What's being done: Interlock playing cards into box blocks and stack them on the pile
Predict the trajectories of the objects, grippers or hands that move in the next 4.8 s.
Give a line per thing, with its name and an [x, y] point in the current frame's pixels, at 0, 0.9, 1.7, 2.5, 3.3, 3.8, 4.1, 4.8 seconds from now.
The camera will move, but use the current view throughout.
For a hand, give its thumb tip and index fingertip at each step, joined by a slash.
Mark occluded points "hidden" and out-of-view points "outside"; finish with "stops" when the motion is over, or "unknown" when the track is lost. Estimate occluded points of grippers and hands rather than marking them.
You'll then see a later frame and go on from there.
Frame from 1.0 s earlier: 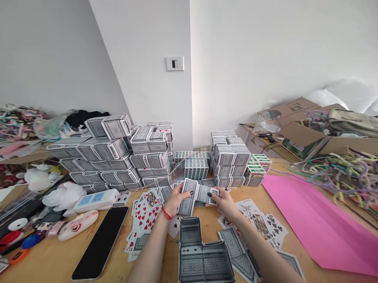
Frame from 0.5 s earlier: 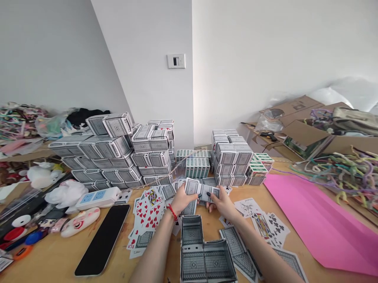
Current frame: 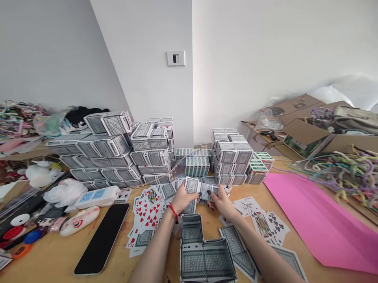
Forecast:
left hand: [200, 195]/[196, 186] [195, 187]/[195, 183] [188, 185]/[193, 178] [199, 191]/[195, 184] [200, 191]/[194, 182] [199, 191]/[195, 182] [199, 191]/[195, 182] [197, 188]/[192, 181]
right hand: [210, 191]/[213, 193] [210, 188]/[214, 189] [214, 191]/[214, 183] [212, 189]/[213, 197] [213, 187]/[211, 192] [211, 188]/[211, 192] [211, 188]/[210, 193] [212, 187]/[205, 184]

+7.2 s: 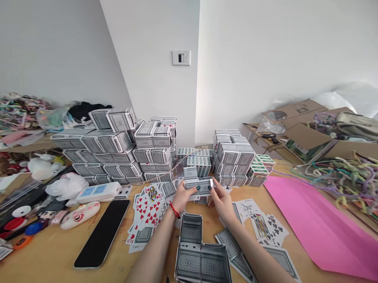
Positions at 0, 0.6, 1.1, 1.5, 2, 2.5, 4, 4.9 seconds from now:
interlocked folded playing card piece: [196, 183] [193, 178] [196, 180] [199, 183] [197, 182] [194, 188] [194, 190] [197, 193]
clubs playing card: hidden [233, 215] [231, 215] [232, 215] [224, 180] [224, 179] [223, 189] [221, 195]
left hand: [198, 187]/[195, 181] [190, 182]/[189, 175] [193, 184]/[191, 178] [194, 185]/[192, 180] [190, 183]/[186, 178] [191, 183]/[189, 179] [192, 184]/[190, 179] [196, 187]/[195, 182]
right hand: [212, 188]/[210, 183] [227, 184]/[226, 183] [237, 227]/[228, 200] [233, 206]/[234, 206] [238, 176]/[233, 181] [232, 179]/[231, 174] [234, 187]/[227, 185] [229, 190]/[220, 189]

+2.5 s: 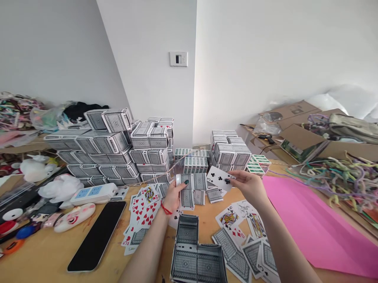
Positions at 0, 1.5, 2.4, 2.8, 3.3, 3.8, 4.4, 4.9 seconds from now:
clubs playing card: [220, 179] [219, 189] [217, 195] [216, 194] [214, 189] [215, 191] stops
left hand: [187, 183]/[186, 179] [188, 185]/[187, 180] [193, 188]/[192, 183] stops
right hand: [228, 179]/[228, 174] [230, 187]/[223, 185] [225, 190]/[217, 189] [223, 189]/[216, 189] [213, 187]/[214, 187] [214, 188]/[216, 193] [212, 190]/[216, 196] [212, 191]/[214, 195]

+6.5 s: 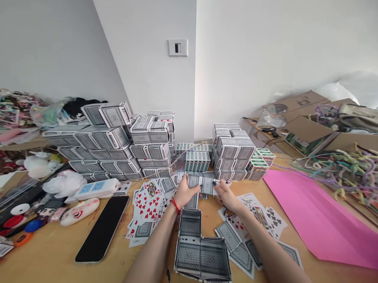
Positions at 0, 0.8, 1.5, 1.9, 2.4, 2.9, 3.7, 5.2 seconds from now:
left hand: [201, 187]/[196, 180] [203, 187]/[198, 180] [198, 183]/[194, 178] [199, 184]/[195, 178] [200, 184]/[196, 178] [204, 186]/[199, 178] [204, 186]/[199, 181] [191, 182]/[189, 171]
right hand: [214, 183]/[218, 188] [213, 185]/[216, 189] [212, 184]/[212, 186] [212, 184]/[210, 188] [215, 180]/[209, 178] [218, 178]/[207, 171] [217, 181]/[212, 188] [224, 191]/[223, 185]

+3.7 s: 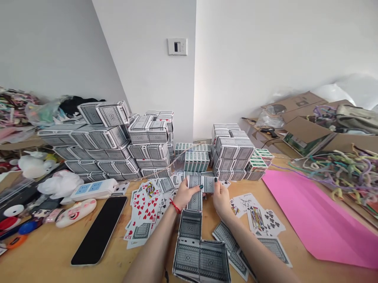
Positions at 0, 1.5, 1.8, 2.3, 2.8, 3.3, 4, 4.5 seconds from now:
interlocked folded playing card piece: [198, 189] [195, 184] [193, 180] [194, 180] [194, 181] [195, 185] stops
face playing card: [228, 214] [228, 214] [226, 215] [226, 217] [224, 179] [216, 185] [210, 186] [211, 187]
left hand: [203, 187]/[198, 181] [190, 182]/[188, 171] [188, 180]/[186, 173] [188, 179]/[187, 174] [187, 178]/[185, 173] [188, 179]/[188, 170] [190, 179]/[190, 170] [191, 180]/[191, 172]
right hand: [216, 181]/[211, 189] [223, 191]/[222, 186] [240, 225]/[223, 199] [238, 221]/[226, 204] [224, 183]/[220, 181] [218, 184]/[222, 188] [214, 185]/[211, 188] [216, 183]/[210, 188]

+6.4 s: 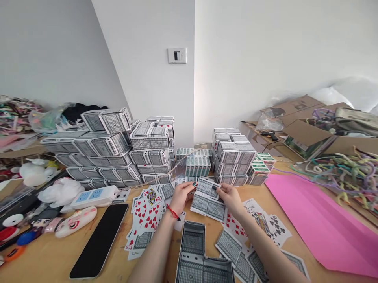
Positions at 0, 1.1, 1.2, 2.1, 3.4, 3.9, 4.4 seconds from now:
interlocked folded playing card piece: [208, 200] [210, 204] [210, 204] [208, 207] [209, 207] stops
left hand: [196, 186]/[198, 184] [200, 189]/[199, 192] [200, 189]/[199, 192] [201, 191]/[199, 188] [201, 192]/[197, 197] [205, 194]/[202, 201] [202, 193]/[198, 199]
right hand: [215, 186]/[216, 190] [217, 190]/[219, 195] [217, 190]/[219, 194] [213, 191]/[215, 196] [220, 193]/[219, 198] [210, 192]/[215, 200] [213, 199]/[212, 202]

